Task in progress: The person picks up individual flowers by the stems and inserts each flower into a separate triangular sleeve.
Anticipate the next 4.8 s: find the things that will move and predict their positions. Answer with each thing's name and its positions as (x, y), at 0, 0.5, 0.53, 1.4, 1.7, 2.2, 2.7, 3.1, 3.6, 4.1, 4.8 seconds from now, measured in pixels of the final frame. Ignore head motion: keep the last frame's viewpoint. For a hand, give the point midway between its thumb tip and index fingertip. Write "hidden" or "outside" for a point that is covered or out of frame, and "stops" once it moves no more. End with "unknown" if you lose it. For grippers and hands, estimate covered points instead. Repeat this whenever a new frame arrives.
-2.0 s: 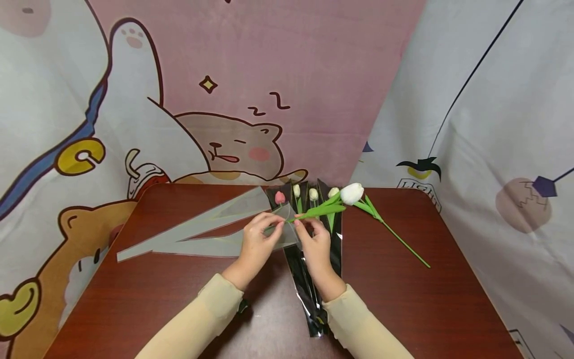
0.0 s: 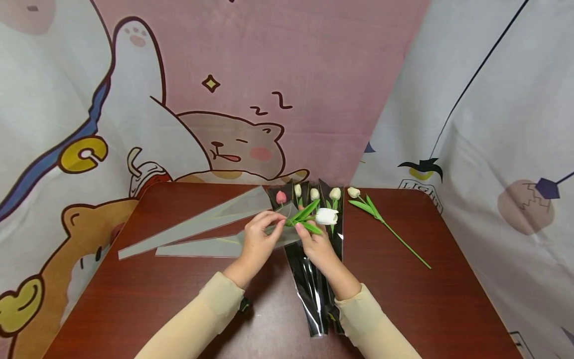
white tulip with green leaves: (300, 219) (299, 222) (299, 222) (297, 227) (306, 227) (303, 225) (292, 223) (294, 221) (286, 226) (285, 224) (275, 228)
right hand: (299, 220) (303, 217) (302, 216) (303, 234) (314, 227) (310, 224) (302, 224) (321, 220) (306, 220) (312, 230) (302, 232)

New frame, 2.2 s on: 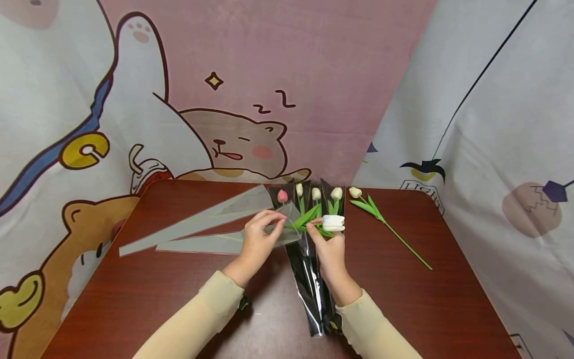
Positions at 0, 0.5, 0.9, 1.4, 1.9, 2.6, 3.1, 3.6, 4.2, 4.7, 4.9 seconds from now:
white tulip with green leaves: (305, 224) (294, 223) (296, 221) (288, 225) (287, 224) (277, 227) (278, 229) (281, 231) (278, 230) (271, 227) (268, 226)
left hand: (288, 220) (288, 220) (287, 219) (291, 219) (290, 219) (297, 221) (297, 221) (299, 225) (300, 228) (275, 208) (265, 208)
right hand: (312, 223) (304, 223) (323, 220) (308, 220) (314, 230) (304, 232) (314, 232) (304, 247) (303, 244) (305, 242) (306, 240)

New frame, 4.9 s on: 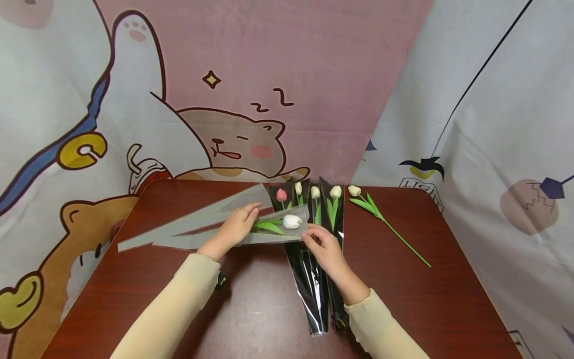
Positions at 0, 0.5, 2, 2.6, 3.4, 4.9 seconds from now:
white tulip with green leaves: (266, 225) (274, 216) (288, 207) (291, 219) (285, 219) (290, 218)
translucent gray triangular sleeve: (229, 234) (240, 234) (292, 243) (296, 259) (293, 259) (293, 264)
left hand: (263, 208) (264, 211) (278, 210) (282, 224) (276, 225) (239, 211)
right hand: (305, 239) (314, 221) (303, 214) (305, 223) (300, 223) (264, 212)

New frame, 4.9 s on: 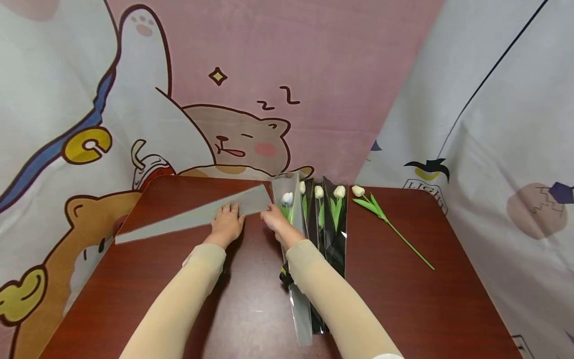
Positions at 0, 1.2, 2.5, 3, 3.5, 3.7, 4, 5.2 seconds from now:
translucent gray triangular sleeve: (199, 215) (197, 227) (197, 231) (197, 230) (208, 229) (212, 230) (219, 233) (223, 232)
left hand: (243, 209) (265, 230) (268, 234) (268, 232) (274, 225) (277, 226) (284, 230) (285, 230)
right hand: (267, 211) (276, 222) (276, 231) (277, 228) (278, 222) (280, 226) (288, 228) (291, 235)

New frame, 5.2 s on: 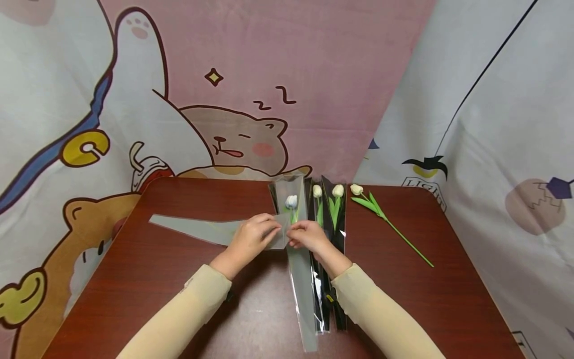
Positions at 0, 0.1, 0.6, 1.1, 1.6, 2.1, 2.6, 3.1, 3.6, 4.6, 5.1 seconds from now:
cream tulip with green leaves: (377, 208) (377, 208) (377, 208) (377, 208) (376, 208) (378, 203) (368, 173) (391, 192) (381, 203) (345, 200) (342, 200)
left hand: (283, 229) (283, 230) (285, 231) (282, 229) (280, 228) (279, 226) (279, 225) (281, 225) (282, 222) (286, 219) (287, 217)
right hand: (290, 235) (290, 235) (304, 231) (396, 222) (405, 238) (396, 235) (373, 214) (348, 212) (333, 214) (309, 215) (307, 211)

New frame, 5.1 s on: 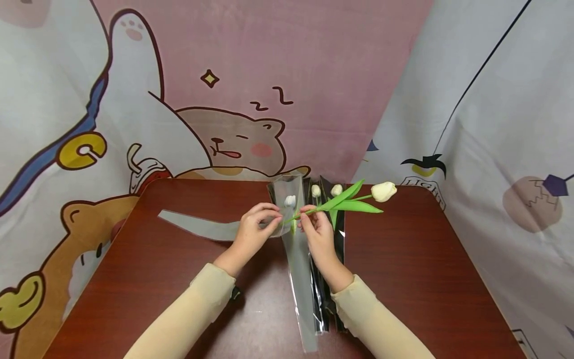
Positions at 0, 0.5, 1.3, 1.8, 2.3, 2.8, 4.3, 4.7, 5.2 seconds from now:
cream tulip with green leaves: (338, 202) (334, 201) (326, 200) (316, 200) (310, 201) (308, 196) (312, 202) (312, 201) (306, 207)
translucent gray triangular sleeve: (225, 231) (224, 231) (227, 233) (227, 239) (227, 239) (225, 244) (217, 247) (217, 247) (222, 243)
left hand: (285, 219) (284, 218) (285, 218) (287, 217) (286, 215) (283, 212) (276, 208) stops
right hand: (304, 213) (304, 213) (301, 215) (294, 216) (291, 218) (290, 217) (338, 192) (332, 191) (324, 193)

